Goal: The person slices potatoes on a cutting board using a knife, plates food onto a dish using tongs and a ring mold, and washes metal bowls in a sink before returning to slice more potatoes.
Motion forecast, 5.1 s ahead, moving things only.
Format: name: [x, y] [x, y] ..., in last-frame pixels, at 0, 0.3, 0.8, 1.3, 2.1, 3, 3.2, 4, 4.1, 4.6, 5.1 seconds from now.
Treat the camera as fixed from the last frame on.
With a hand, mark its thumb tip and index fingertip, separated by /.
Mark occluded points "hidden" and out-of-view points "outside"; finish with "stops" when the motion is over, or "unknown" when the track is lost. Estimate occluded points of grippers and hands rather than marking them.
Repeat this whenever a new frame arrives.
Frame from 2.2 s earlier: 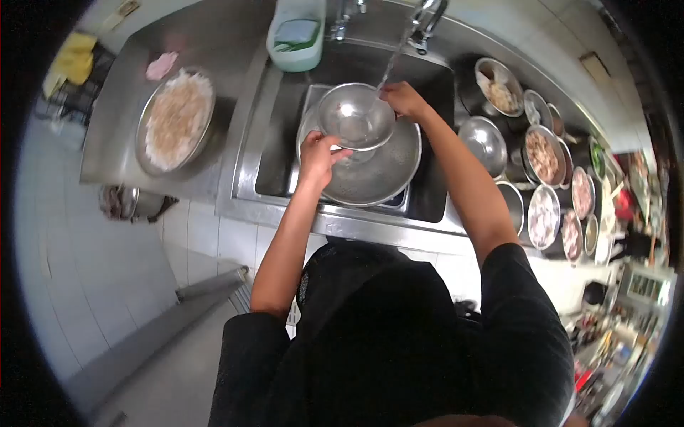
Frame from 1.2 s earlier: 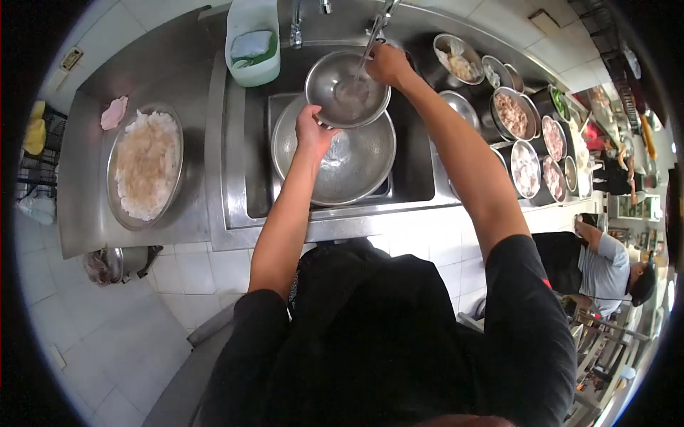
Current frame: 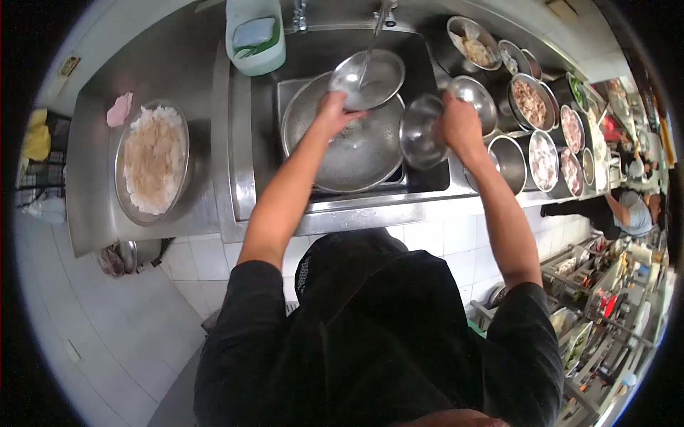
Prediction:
small steel mixing bowl: [368, 79] [365, 80] [396, 69] [398, 78] [365, 108] [344, 112] [338, 110] [330, 141] [335, 144] [408, 131] [579, 269]
small steel mixing bowl: [424, 131] [417, 146] [422, 151] [395, 159] hidden [355, 116] [355, 113] [328, 143] [332, 146] [405, 132] [576, 266]
left hand: [346, 92]/[347, 88] [339, 91]/[333, 83] [367, 60]/[364, 52] [385, 52]/[395, 42] [342, 92]/[338, 80] [324, 124]/[320, 116] [329, 123]/[327, 112] [341, 169]/[359, 168] [347, 170]/[367, 168] [416, 158]/[427, 149] [569, 260]/[576, 247]
right hand: [447, 116]/[448, 102] [444, 132]/[444, 120] [447, 139]/[449, 128] [411, 139]/[412, 130] [373, 37]/[380, 27] [377, 90]/[378, 81] [364, 73]/[363, 71] [390, 14]/[394, 17] [398, 24]/[401, 25] [569, 203]/[567, 194] [574, 290]/[565, 283]

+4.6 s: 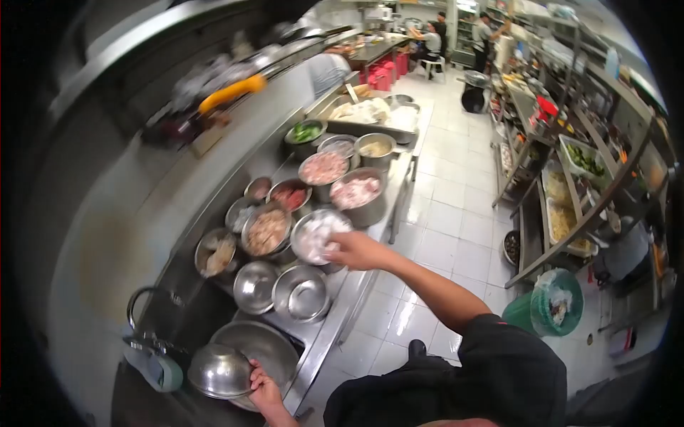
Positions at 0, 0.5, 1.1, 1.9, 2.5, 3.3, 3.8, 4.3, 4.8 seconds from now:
small steel mixing bowl: [220, 370] [469, 194] [535, 269] [502, 120] [538, 97] [546, 106] stops
small steel mixing bowl: [220, 373] [466, 196] [535, 272] [502, 122] [539, 99] [545, 108] stops
left hand: [244, 372]/[248, 359] [452, 210]/[440, 196] [496, 152]/[494, 154] [451, 108]/[449, 109] [456, 76]/[455, 78] [424, 124]/[423, 125] [451, 82]/[450, 83] [452, 94]/[450, 94] [466, 91]/[466, 92]
right hand: [327, 256]/[328, 246] [487, 213]/[481, 217] [530, 275]/[527, 273] [499, 129]/[498, 129] [533, 100]/[533, 101] [504, 75]/[503, 75] [497, 91]/[497, 93] [536, 55]/[539, 57] [542, 61]/[543, 59]

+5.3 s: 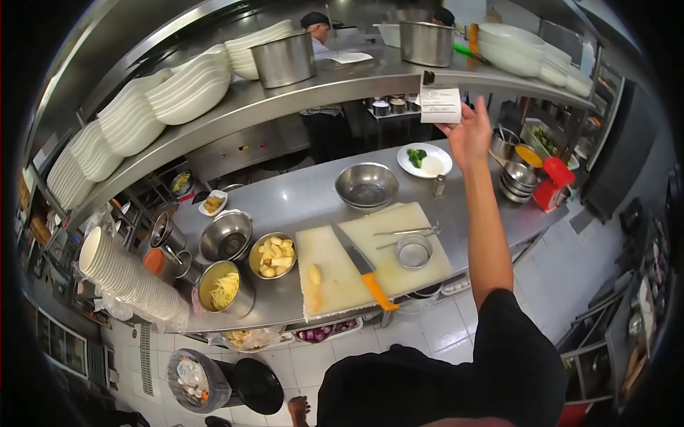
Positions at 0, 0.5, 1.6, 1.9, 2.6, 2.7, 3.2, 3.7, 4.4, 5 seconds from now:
white paper order ticket: [440, 105] [439, 107] [342, 54] hidden hidden hidden hidden hidden hidden hidden
metal tongs: [407, 235] [407, 235] [407, 235] [407, 235] [407, 235] [407, 235] [407, 235] [421, 228] [200, 253] [172, 275]
round metal ring mold: [414, 252] [414, 252] [414, 252] [414, 252] [414, 252] [414, 252] [414, 252] [410, 253] [224, 386] [221, 423]
left hand: [306, 397]/[306, 399] [313, 409]/[309, 414] [312, 407]/[312, 407] [296, 396]/[297, 397] [334, 293]/[331, 287] [344, 290]/[341, 284] [391, 272]/[384, 269] [398, 260]/[392, 263] [234, 398]/[233, 402] outside
right hand: [480, 100]/[446, 95] [453, 116]/[448, 112] [351, 47]/[357, 41] [350, 39]/[347, 29] [371, 285]/[373, 265] [375, 281]/[376, 262] [433, 233]/[422, 222] [448, 235]/[441, 224] [210, 259]/[212, 248] [171, 271]/[168, 262]

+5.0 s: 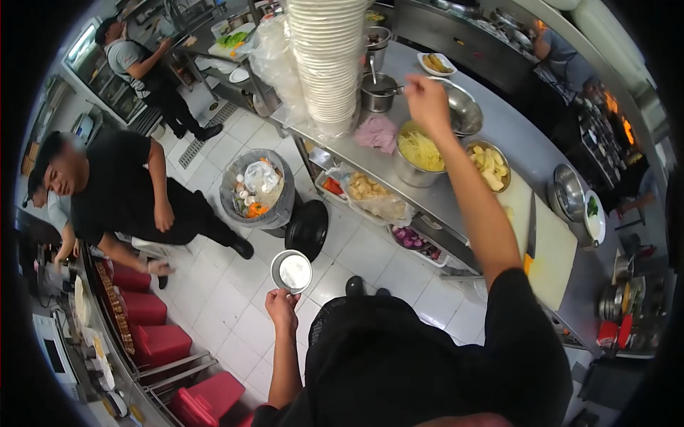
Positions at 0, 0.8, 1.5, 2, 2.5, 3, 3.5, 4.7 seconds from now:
round metal ring mold: [291, 271] [275, 209] [174, 327] [172, 405] outside outside outside hidden
left hand: [284, 287]/[281, 288] [269, 219]/[268, 219] [182, 330]/[184, 330] [185, 404]/[188, 404] outside [184, 392]/[190, 389] [238, 321]/[238, 324] [508, 216]/[511, 209]
right hand: [407, 88]/[408, 77] [499, 285]/[499, 279] [443, 269]/[442, 266] [344, 245]/[346, 242] [251, 259]/[254, 256] [257, 269]/[259, 268] [384, 283]/[385, 285] [522, 283]/[532, 277]

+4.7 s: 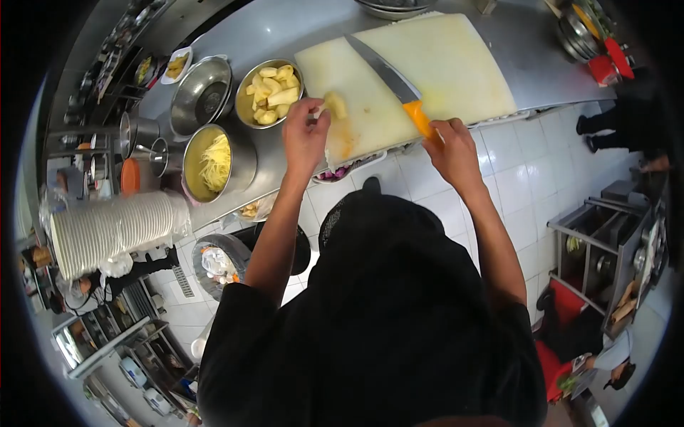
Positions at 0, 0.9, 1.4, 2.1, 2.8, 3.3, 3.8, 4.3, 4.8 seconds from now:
large knife with orange handle: [406, 96] [519, 163] [517, 183] [519, 178] [515, 179] [511, 182] [514, 188] [512, 187] [492, 174]
left hand: [326, 113]/[322, 102] [403, 106]/[398, 83] [385, 60]/[380, 57] [463, 110]/[463, 103] [358, 110]/[355, 103] unknown
right hand: [429, 143]/[435, 124] [501, 201]/[502, 180] [492, 215]/[493, 196] [495, 200]/[496, 185] [493, 193]/[495, 176] [490, 195]/[504, 162] [495, 197]/[509, 165] [492, 199]/[506, 167] [477, 192]/[487, 157]

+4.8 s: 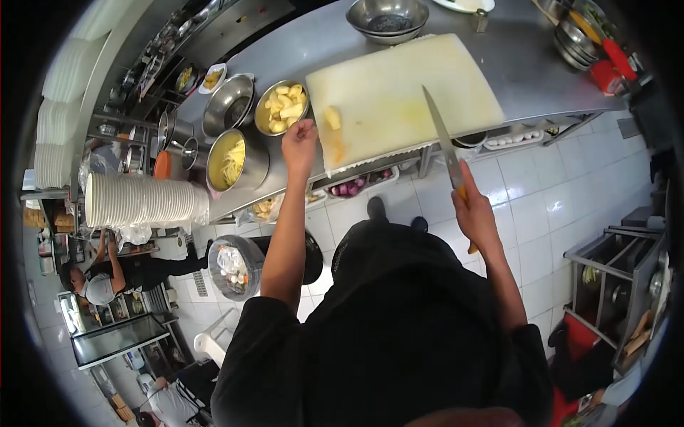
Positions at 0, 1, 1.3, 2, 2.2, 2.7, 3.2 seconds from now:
large knife with orange handle: [453, 167] [423, 169] [419, 171] [413, 170] [410, 165] [395, 141] [405, 158]
peeled potato piece: [332, 117] [373, 132] [374, 129] [372, 123] stops
left hand: [312, 128]/[311, 123] [369, 134]/[364, 123] [373, 133]/[372, 124] [371, 124]/[369, 119] stops
right hand: [457, 195]/[465, 161] [428, 194]/[435, 181] [426, 193]/[431, 183] [421, 193]/[426, 182] [418, 188]/[423, 181] [402, 161]/[408, 151] [410, 179]/[417, 167]

